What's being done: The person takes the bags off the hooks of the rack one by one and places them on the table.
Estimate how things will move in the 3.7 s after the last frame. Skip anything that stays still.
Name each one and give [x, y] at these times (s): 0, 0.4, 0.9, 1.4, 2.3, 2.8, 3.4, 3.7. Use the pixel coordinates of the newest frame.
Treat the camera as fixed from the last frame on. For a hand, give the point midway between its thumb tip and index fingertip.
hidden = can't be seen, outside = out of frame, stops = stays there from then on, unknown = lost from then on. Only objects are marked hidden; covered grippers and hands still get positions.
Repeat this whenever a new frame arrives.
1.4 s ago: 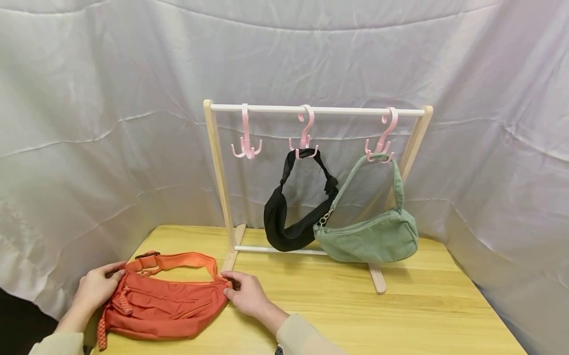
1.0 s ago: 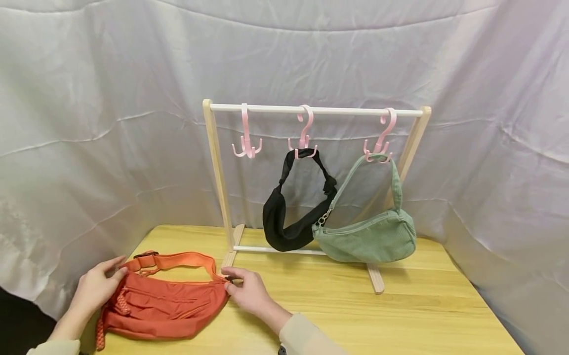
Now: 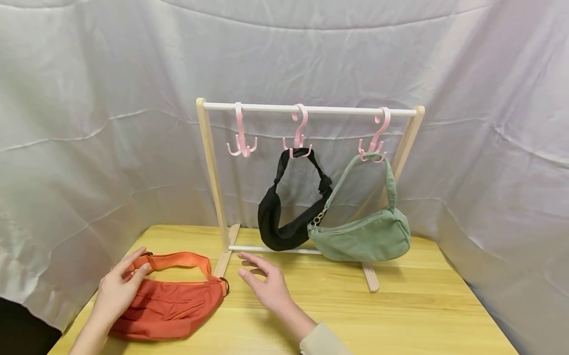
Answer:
left hand: [150, 254] [166, 254] [189, 254] [212, 254] [243, 221] [253, 203] [266, 183] [273, 175]
right hand: [241, 262] [254, 263] [272, 265] [291, 261] [325, 230] [335, 203] [336, 167] [331, 151]

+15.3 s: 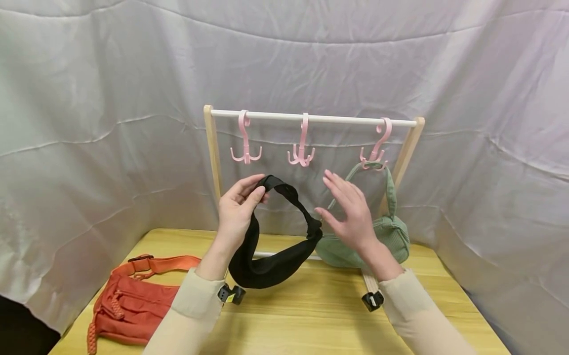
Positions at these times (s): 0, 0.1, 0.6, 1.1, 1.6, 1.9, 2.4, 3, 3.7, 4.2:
black crescent shoulder bag: [265, 269] [265, 269] [269, 270] [268, 273] [268, 279] [269, 281] [273, 286] [280, 290] [285, 291] [291, 289]
left hand: [265, 183] [265, 183] [269, 185] [268, 189] [261, 189] [258, 190] [251, 191] [249, 195] [252, 205] [254, 216]
right hand: [322, 195] [322, 202] [318, 234] [316, 241] [314, 243] [315, 246] [315, 248] [318, 249] [325, 248] [329, 244]

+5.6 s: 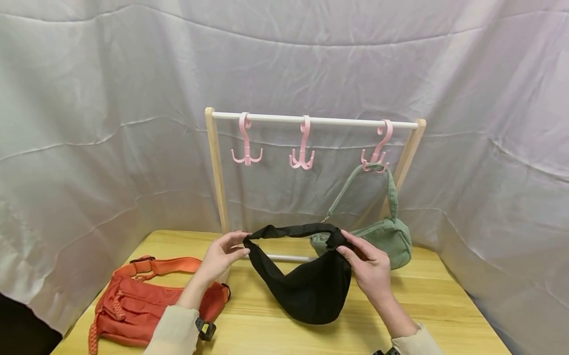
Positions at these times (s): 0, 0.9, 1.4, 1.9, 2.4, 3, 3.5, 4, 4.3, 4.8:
black crescent shoulder bag: [309, 290] [303, 291] [297, 294] [292, 295] [290, 298] [287, 301] [286, 302] stops
left hand: [250, 243] [244, 244] [238, 243] [235, 244] [236, 248] [237, 256] [239, 259] stops
right hand: [343, 241] [346, 240] [349, 247] [347, 252] [341, 256] [337, 263] [334, 266] [332, 269] stops

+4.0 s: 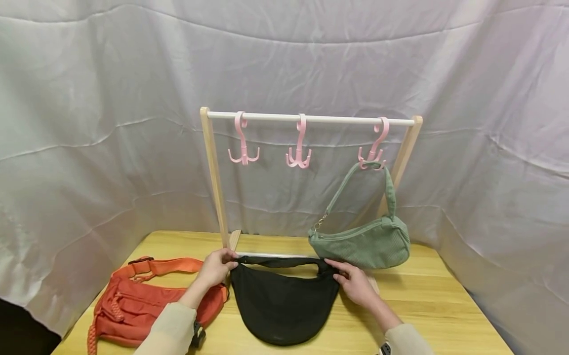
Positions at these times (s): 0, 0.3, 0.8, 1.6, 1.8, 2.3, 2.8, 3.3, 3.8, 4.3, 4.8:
left hand: [238, 261] [239, 261] [239, 262] [240, 253] [241, 250] [250, 243] [266, 236] [284, 226] [298, 216] [308, 207] [319, 197]
right hand: [331, 268] [330, 270] [331, 272] [337, 272] [339, 269] [343, 258] [356, 246] [375, 232] [391, 211] [402, 188] [408, 163]

